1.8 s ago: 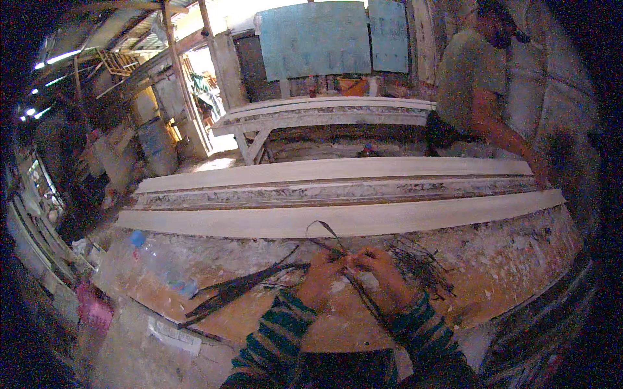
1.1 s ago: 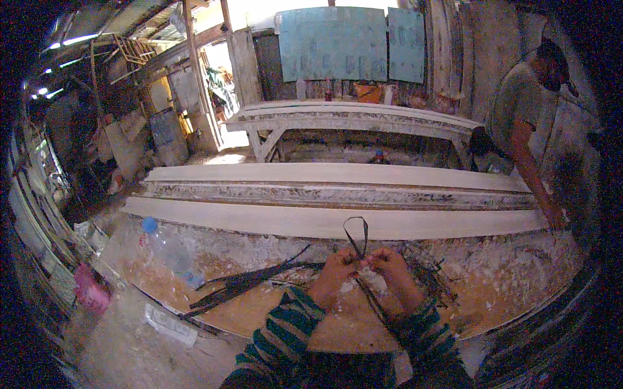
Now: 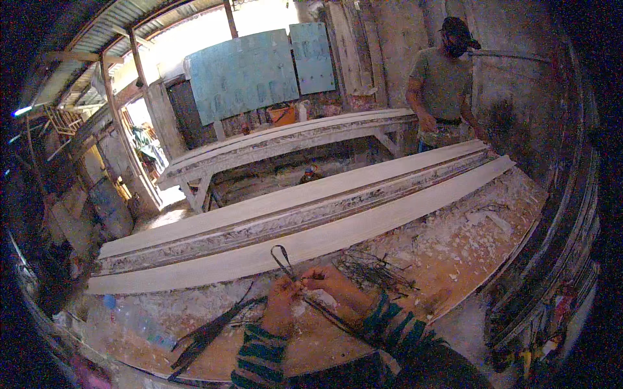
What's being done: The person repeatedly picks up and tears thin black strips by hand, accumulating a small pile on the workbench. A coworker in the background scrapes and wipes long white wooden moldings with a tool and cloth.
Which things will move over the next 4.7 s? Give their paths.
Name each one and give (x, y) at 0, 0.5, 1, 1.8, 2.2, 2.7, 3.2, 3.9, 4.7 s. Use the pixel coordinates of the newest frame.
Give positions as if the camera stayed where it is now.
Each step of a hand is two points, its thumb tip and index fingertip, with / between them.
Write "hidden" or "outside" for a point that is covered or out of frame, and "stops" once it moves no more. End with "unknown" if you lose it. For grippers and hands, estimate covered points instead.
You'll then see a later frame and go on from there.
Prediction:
left hand: (300, 283)/(297, 285) (295, 281)/(292, 280) (296, 285)/(294, 278) (300, 283)/(297, 278) (302, 285)/(298, 276) (302, 284)/(292, 271) (304, 287)/(298, 282) (304, 283)/(288, 270) (308, 284)/(299, 268)
right hand: (304, 285)/(301, 284) (303, 284)/(299, 279) (303, 291)/(300, 285) (306, 284)/(305, 279) (307, 282)/(306, 277) (306, 280)/(308, 278) (306, 278)/(306, 279) (305, 281)/(306, 277) (310, 281)/(312, 277)

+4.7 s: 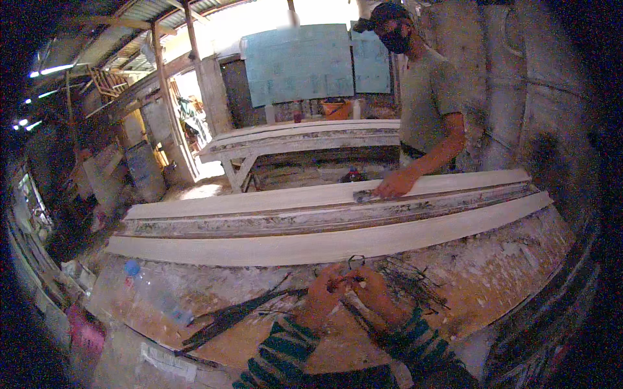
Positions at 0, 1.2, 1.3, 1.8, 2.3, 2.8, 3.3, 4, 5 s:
left hand: (344, 283)/(338, 266) (343, 279)/(344, 276) (345, 278)/(345, 272) (347, 280)/(345, 274) (348, 281)/(348, 277) (346, 279)/(346, 279) (342, 279)/(342, 279) (344, 284)/(346, 283) (352, 289)/(349, 291)

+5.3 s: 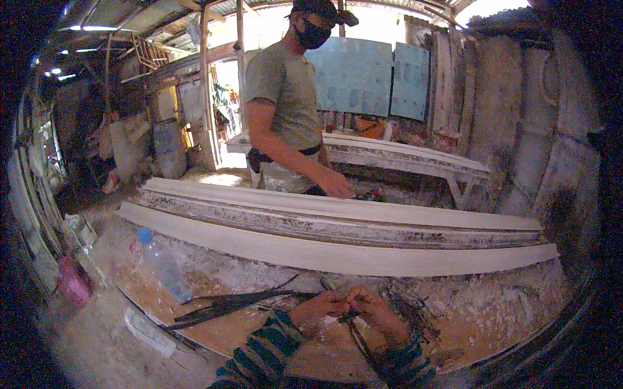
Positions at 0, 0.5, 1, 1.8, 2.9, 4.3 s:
thin black strip: (349, 318) (351, 322) (346, 310) (342, 306) (335, 301) (334, 297)
left hand: (349, 308)/(349, 312) (345, 319)/(341, 320) (347, 293)/(349, 299) (352, 290)/(353, 281) (332, 284)/(331, 287) (324, 276)/(319, 276)
right hand: (351, 304)/(351, 301) (355, 308)/(356, 307) (348, 296)/(350, 292) (357, 295)/(359, 290) (363, 295)/(360, 289) (349, 300)/(348, 298)

